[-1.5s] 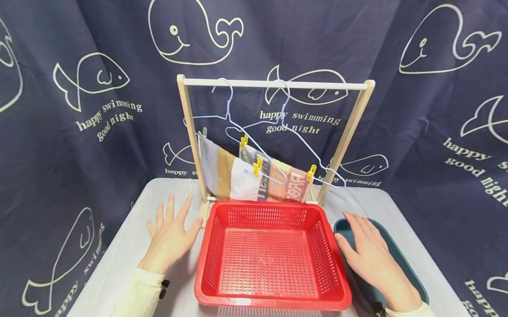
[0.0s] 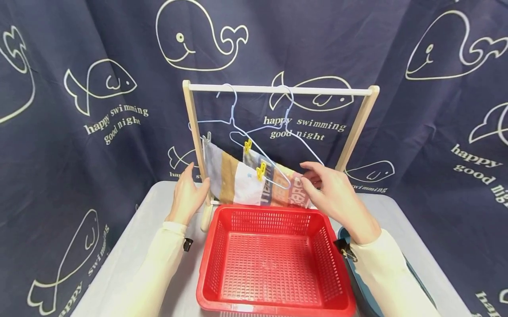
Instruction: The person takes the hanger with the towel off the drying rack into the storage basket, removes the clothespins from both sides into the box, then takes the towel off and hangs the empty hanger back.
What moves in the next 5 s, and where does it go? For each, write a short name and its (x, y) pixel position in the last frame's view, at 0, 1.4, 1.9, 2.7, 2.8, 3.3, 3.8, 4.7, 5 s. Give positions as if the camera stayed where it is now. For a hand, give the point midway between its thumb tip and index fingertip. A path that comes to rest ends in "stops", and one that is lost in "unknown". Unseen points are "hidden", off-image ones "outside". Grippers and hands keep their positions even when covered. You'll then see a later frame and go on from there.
light blue wire hanger: (233, 124) (232, 125) (233, 125) (234, 125) (234, 125) (237, 119) (245, 112) (265, 111) (274, 111)
grey, tan and white striped towel: (229, 178) (230, 178) (231, 177) (234, 178) (235, 178) (237, 177) (243, 175) (261, 177) (267, 183)
yellow clothespin: (261, 171) (261, 171) (263, 170) (266, 170) (267, 169) (271, 165) (279, 162) (306, 166) (318, 170)
grey clothespin: (208, 138) (208, 139) (209, 140) (211, 141) (211, 141) (213, 137) (217, 131) (228, 132) (230, 135)
left hand: (203, 171) (207, 161) stops
right hand: (306, 173) (273, 164) (276, 159) (279, 158) (279, 157) (284, 153) (296, 149) (328, 151) (342, 153)

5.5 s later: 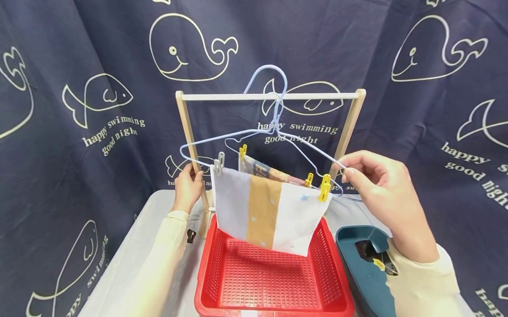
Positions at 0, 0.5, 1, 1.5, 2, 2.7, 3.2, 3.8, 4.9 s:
light blue wire hanger: (275, 132) (277, 161) (280, 172) (281, 177) (278, 182) (275, 186) (270, 187) (268, 188) (264, 191)
grey, tan and white striped towel: (265, 212) (273, 231) (276, 234) (277, 239) (275, 243) (272, 248) (269, 249) (268, 250) (263, 255)
yellow clothespin: (325, 188) (329, 208) (329, 214) (328, 217) (326, 221) (321, 224) (317, 224) (314, 224) (308, 228)
grey clothespin: (219, 163) (227, 191) (234, 198) (233, 204) (232, 209) (229, 214) (227, 217) (225, 219) (219, 225)
left hand: (204, 169) (204, 168) (203, 168) (204, 168) (203, 169) (197, 169) (193, 165) (236, 187) (242, 201)
right hand: (347, 168) (348, 191) (346, 200) (345, 204) (341, 208) (337, 211) (332, 211) (328, 211) (321, 214)

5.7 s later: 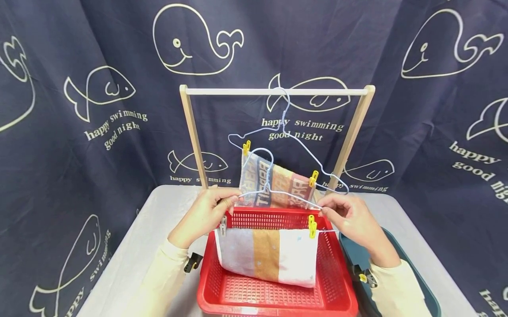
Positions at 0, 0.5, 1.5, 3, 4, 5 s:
right hand: (325, 210) (330, 204) (315, 216) (312, 221) (314, 221) (318, 221)

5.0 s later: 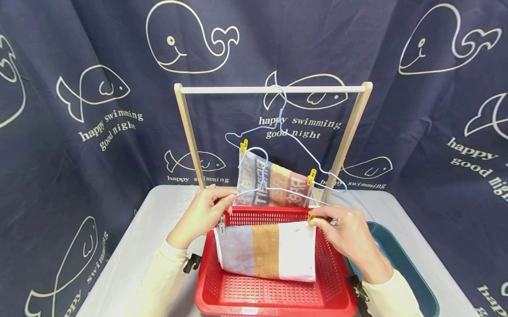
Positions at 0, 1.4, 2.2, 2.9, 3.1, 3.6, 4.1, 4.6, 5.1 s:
yellow clothespin: (312, 219) (319, 219) (339, 217) (367, 226) (371, 236) (376, 255) (375, 262) (371, 251) (365, 257)
right hand: (317, 220) (326, 218) (344, 217) (371, 222) (374, 231) (379, 250) (377, 256) (376, 247) (377, 244)

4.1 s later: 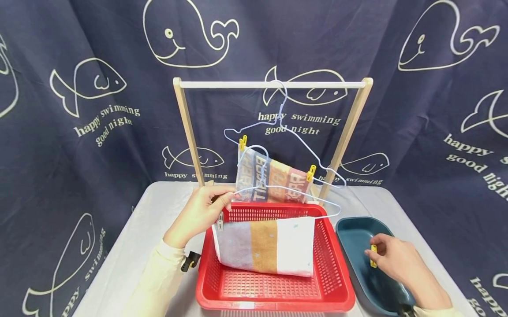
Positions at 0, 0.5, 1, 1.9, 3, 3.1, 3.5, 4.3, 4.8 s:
yellow clothespin: (374, 256) (370, 246) (364, 252) (370, 257) (370, 257) (370, 257) (370, 257) hidden hidden
right hand: (374, 250) (373, 242) (375, 239) (374, 231) (348, 208) (345, 207) (332, 199) (312, 200) (311, 203)

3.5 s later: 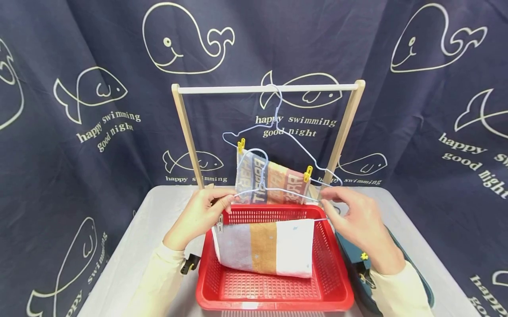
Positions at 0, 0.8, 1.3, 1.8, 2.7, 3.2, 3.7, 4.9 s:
grey clothespin: (220, 224) (221, 224) (222, 226) (221, 226) (224, 218) (226, 214) (226, 216) (225, 219)
left hand: (241, 198) (243, 198) (242, 201) (243, 202) (228, 195) (225, 211) (231, 214) (234, 221)
right hand: (328, 199) (308, 201) (308, 203) (309, 204) (311, 203) (314, 201) (314, 203) (312, 206)

